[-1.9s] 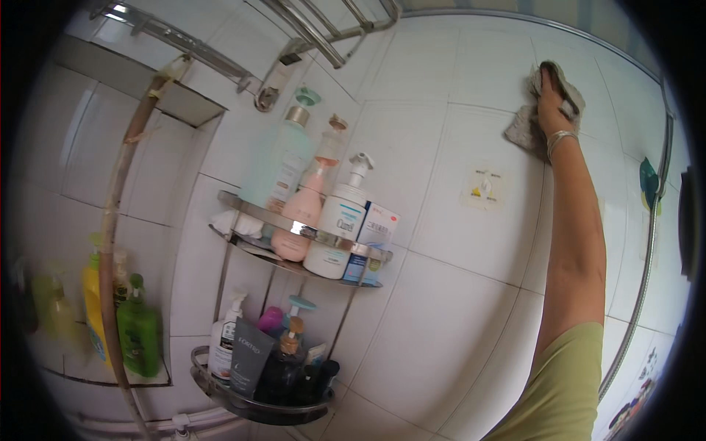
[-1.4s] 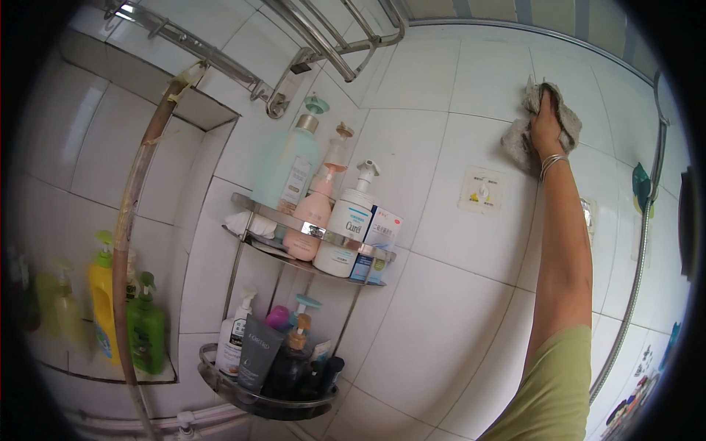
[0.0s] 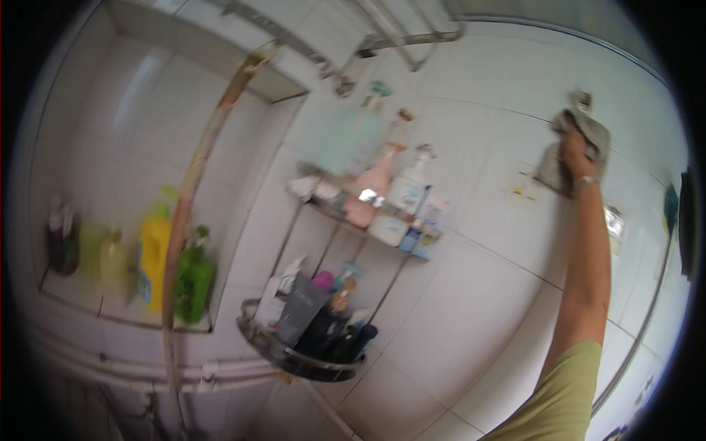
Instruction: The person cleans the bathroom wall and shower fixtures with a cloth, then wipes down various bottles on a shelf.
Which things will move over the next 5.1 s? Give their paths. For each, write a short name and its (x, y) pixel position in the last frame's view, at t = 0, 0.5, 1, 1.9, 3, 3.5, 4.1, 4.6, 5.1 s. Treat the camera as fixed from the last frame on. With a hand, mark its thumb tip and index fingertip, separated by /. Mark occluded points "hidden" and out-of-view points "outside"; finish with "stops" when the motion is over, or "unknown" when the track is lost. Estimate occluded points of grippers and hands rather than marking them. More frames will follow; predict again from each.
grey cleaning cloth: (576, 148) (559, 169) (532, 169) (487, 176) (453, 106) (433, 103) (450, 96) (513, 112) (441, 139)
left hand: outside outside outside (173, 438)/outside (191, 426)/(198, 426) (192, 432)/(201, 433) (184, 427)/(189, 430) (175, 423)/(180, 424) (153, 431)/(157, 431)
right hand: (576, 117)/(574, 111) (546, 153)/(546, 132) (491, 155)/(500, 153) (467, 175)/(464, 168) (437, 114)/(430, 98) (425, 115)/(403, 102) (445, 111)/(432, 89) (518, 87)/(531, 76) (468, 86)/(478, 84)

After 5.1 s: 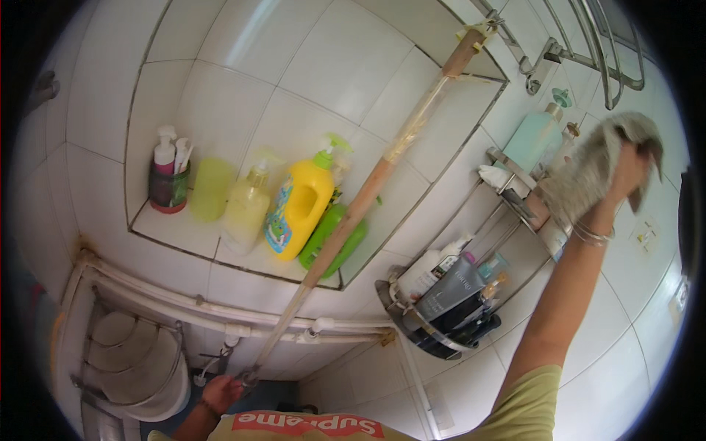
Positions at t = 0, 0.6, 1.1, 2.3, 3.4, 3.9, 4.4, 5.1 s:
grey cleaning cloth: (599, 168) (474, 137) (456, 173) (356, 378) (363, 396) (390, 408) stops
left hand: (225, 375)/(229, 376) (183, 395)/(188, 395) (189, 396)/(196, 396) (201, 388)/(208, 390) (366, 290)/(386, 256) (508, 208)/(525, 201) (518, 188)/(513, 185) (500, 193)/(508, 193)
right hand: (630, 133)/(634, 131) (487, 95)/(510, 94) (480, 130)/(492, 120) (370, 371)/(377, 353) (389, 381)/(382, 368) (416, 395)/(408, 383) stops

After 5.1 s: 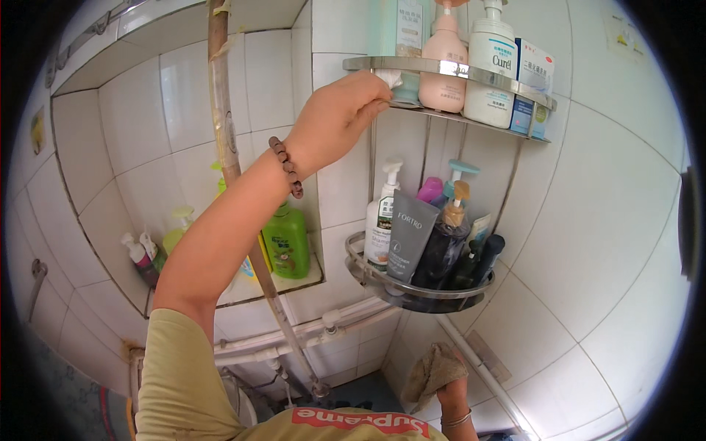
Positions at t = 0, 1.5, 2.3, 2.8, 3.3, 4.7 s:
grey cleaning cloth: (431, 373) (438, 376) (426, 375) (372, 373) (289, 370) (316, 382)
crumpled white tissue: (387, 78) (378, 88) (319, 94) (271, 258) (249, 336) (283, 344)
left hand: (376, 101)/(385, 94) (372, 72)/(378, 76) (277, 85)/(286, 76) (237, 241)/(244, 235) (251, 338)/(239, 310) (279, 349)/(280, 326)
right hand: (454, 351)/(443, 344) (457, 353)/(447, 345) (443, 351)/(432, 345) (374, 353)/(370, 345) (276, 348)/(277, 342) (313, 349)/(309, 346)

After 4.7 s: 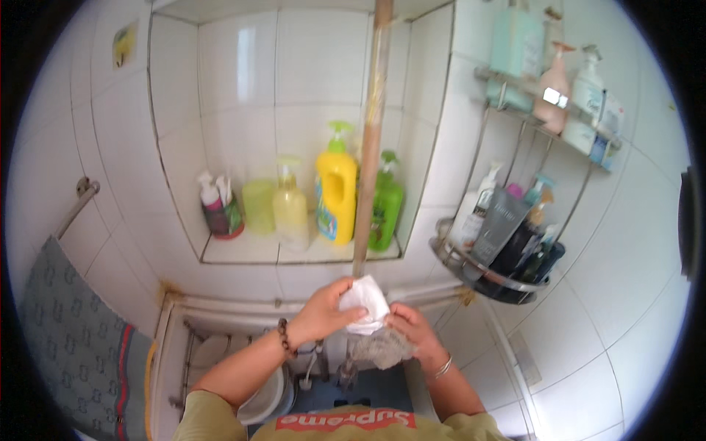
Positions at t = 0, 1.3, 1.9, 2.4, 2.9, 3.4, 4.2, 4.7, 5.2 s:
grey cleaning cloth: (383, 348) (442, 351) (448, 355) (459, 359) (480, 361) (485, 361) (485, 363) stops
crumpled white tissue: (365, 304) (464, 283) (426, 163) (461, 137) (508, 108) (514, 85) (521, 46) (530, 70) (529, 54)
left hand: (362, 308)/(366, 287) (458, 278)/(463, 248) (414, 162)/(422, 145) (465, 117)/(474, 121) (512, 118)/(513, 102) (512, 87)/(511, 85) (538, 55)/(528, 39) (564, 73)/(563, 67) (552, 41)/(552, 38)
right hand: (390, 315)/(383, 312) (463, 321)/(457, 315) (471, 326)/(466, 323) (482, 329)/(478, 328) (504, 332)/(500, 331) (507, 333)/(503, 331) (508, 336)/(505, 334) stops

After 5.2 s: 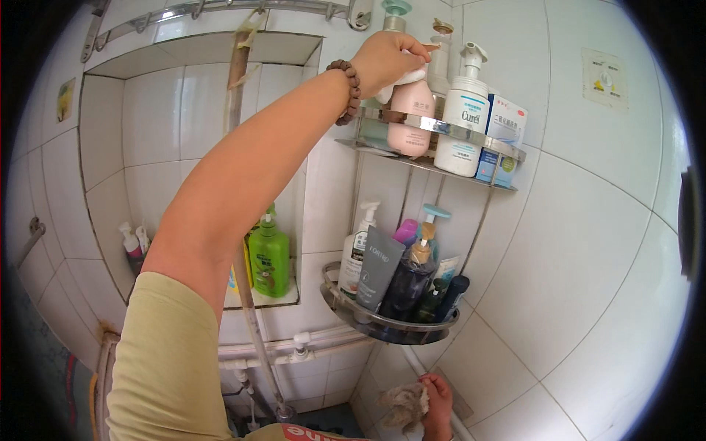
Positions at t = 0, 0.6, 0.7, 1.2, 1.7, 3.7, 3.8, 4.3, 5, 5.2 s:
grey cleaning cloth: (405, 407) (407, 408) (408, 406) (407, 409) (408, 409) (434, 74) (437, 74) (432, 60) (397, 105) (379, 110)
crumpled white tissue: (399, 82) (371, 78) (369, 85) (362, 102) (369, 92) (328, 87) (326, 87) (298, 116) (213, 207) (185, 260)
mint green pump bottle: (384, 97) (391, 78) (395, 82) (395, 76) (380, 56) (352, 57) (352, 54) (334, 95) (256, 153) (226, 206)
left hand: (425, 60)/(428, 57) (387, 45)/(365, 41) (387, 49)/(365, 51) (403, 87)/(374, 68) (397, 71)/(380, 67) (355, 58)/(348, 41) (352, 56)/(351, 41) (325, 93)/(332, 84) (223, 179)/(240, 144) (197, 238)/(209, 204)
right hand: (425, 378)/(421, 376) (426, 379)/(423, 377) (428, 379)/(425, 379) (429, 380)/(426, 381) (427, 382)/(423, 382) outside outside outside (367, 65)/(381, 47) (341, 84)/(385, 85)

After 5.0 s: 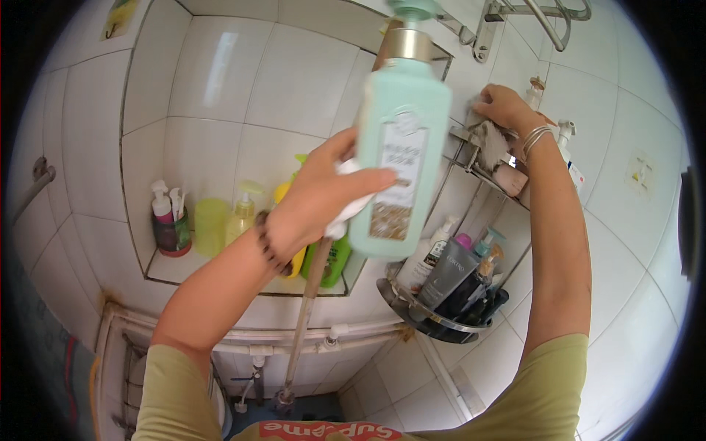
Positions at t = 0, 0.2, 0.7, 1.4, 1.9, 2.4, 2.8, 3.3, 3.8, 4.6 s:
grey cleaning cloth: (489, 139) (477, 140) (478, 149) (472, 148) (474, 147) (481, 111) (431, 140) (428, 134) (514, 174) (501, 155)
crumpled white tissue: (349, 198) (301, 253) (283, 285) (286, 301) (277, 311) (285, 316) (285, 316) (273, 322) (291, 321) (275, 314)
mint green pump bottle: (399, 154) (341, 196) (324, 232) (326, 248) (317, 260) (326, 267) (323, 269) (302, 272) (326, 274) (307, 267)
left hand: (393, 179)/(384, 139) (336, 232)/(337, 192) (314, 274)/(319, 224) (318, 287)/(320, 239) (308, 299)/(307, 249) (316, 303)/(315, 253) (314, 305)/(314, 256) (298, 306)/(298, 259) (320, 308)/(320, 261) (301, 300)/(304, 258)
right hand: (477, 96)/(487, 82) (456, 107)/(484, 118) (452, 128)/(472, 133) (456, 131)/(462, 130) (456, 137)/(468, 131) (473, 86)/(493, 75) (429, 132)/(429, 107) (429, 144)/(415, 120) (507, 161)/(507, 127) (514, 135)/(510, 101)

